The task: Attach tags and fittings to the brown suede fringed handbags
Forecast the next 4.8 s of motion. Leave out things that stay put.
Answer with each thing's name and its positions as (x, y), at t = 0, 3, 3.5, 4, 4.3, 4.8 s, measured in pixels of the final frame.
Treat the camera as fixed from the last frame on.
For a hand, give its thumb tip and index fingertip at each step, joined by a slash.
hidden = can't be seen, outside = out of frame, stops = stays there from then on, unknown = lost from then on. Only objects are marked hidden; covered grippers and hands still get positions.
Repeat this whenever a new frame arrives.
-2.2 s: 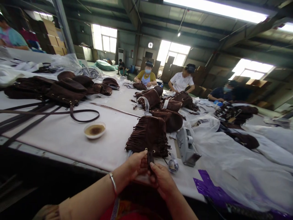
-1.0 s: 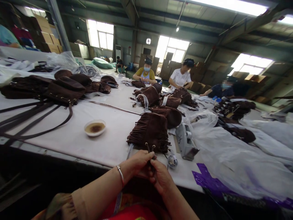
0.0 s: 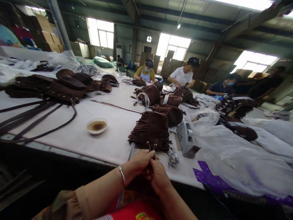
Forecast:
small white wrapping sheet: hidden hidden hidden hidden (253, 209) (156, 164)

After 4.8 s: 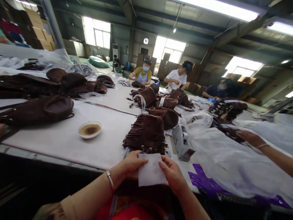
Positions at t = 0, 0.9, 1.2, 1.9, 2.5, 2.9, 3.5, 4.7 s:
small white wrapping sheet: (152, 170) (152, 175) (147, 162) (146, 163) (148, 163) (147, 164) (144, 161) (143, 160)
left hand: (150, 162)/(148, 159) (144, 155)/(142, 153) (143, 161)/(144, 157) (141, 152)/(141, 156) (147, 157)/(146, 161) (146, 158)/(145, 160) (144, 158)/(144, 161) (149, 155)/(146, 162)
right hand: (159, 161)/(155, 158) (154, 168)/(155, 172) unknown

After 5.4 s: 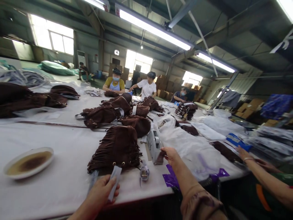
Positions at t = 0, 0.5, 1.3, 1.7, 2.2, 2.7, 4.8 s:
small white wrapping sheet: (114, 182) (114, 181) (114, 175) (115, 178) (115, 182) (112, 185) (115, 181)
left hand: (121, 176)/(117, 183) (121, 175)/(117, 182) (113, 182)/(116, 185) (114, 181)/(116, 186) (117, 178)/(117, 187) (116, 176)/(119, 182) (118, 184)/(117, 193)
right hand: (162, 148)/(162, 149) (162, 159)/(163, 163) (114, 174)/(118, 181) (116, 176)/(118, 184) (117, 177)/(122, 173) (118, 175)/(119, 181) (164, 154)/(163, 156)

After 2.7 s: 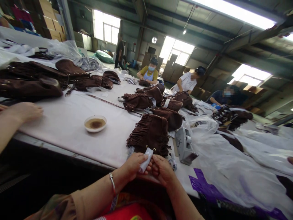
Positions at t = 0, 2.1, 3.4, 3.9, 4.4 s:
small white wrapping sheet: (146, 160) (147, 158) (150, 155) (148, 159) (148, 158)
left hand: (152, 154)/(151, 160) (151, 161)/(146, 167) (144, 168)/(147, 168) (148, 164)/(147, 171) (147, 159)/(150, 169)
right hand: (153, 155)/(150, 159) (197, 154)/(194, 156) (147, 158)/(152, 170) (147, 162)/(149, 167) (152, 162)/(153, 166)

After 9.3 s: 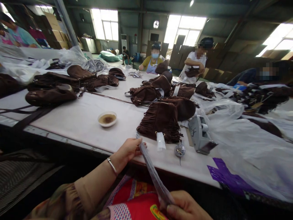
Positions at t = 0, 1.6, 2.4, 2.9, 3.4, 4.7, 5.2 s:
long bag strap in clear plastic sleeve: (153, 171) (155, 163) (151, 165) (153, 165) (153, 167) (148, 158) (111, 142)
left hand: (143, 138)/(143, 141) (135, 127)/(137, 129) (139, 124)/(138, 128) (136, 130)/(137, 128) (136, 132)/(137, 133) (139, 151)/(136, 154) (152, 166)/(158, 161)

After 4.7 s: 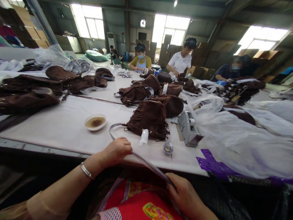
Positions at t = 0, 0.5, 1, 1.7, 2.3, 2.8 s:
long bag strap in clear plastic sleeve: (140, 158) (99, 147) (73, 156) (70, 154) (76, 154) (75, 153)
left hand: (131, 152)/(128, 156) (143, 166)/(150, 160) (113, 139)/(112, 141) (150, 153)/(147, 161) (156, 155)/(159, 143) (158, 154)/(160, 160)
right hand: (169, 184)/(164, 186) (160, 175)/(159, 182) (173, 177)/(172, 186) (169, 156)/(168, 158) (158, 158)/(158, 170) (159, 156)/(159, 164)

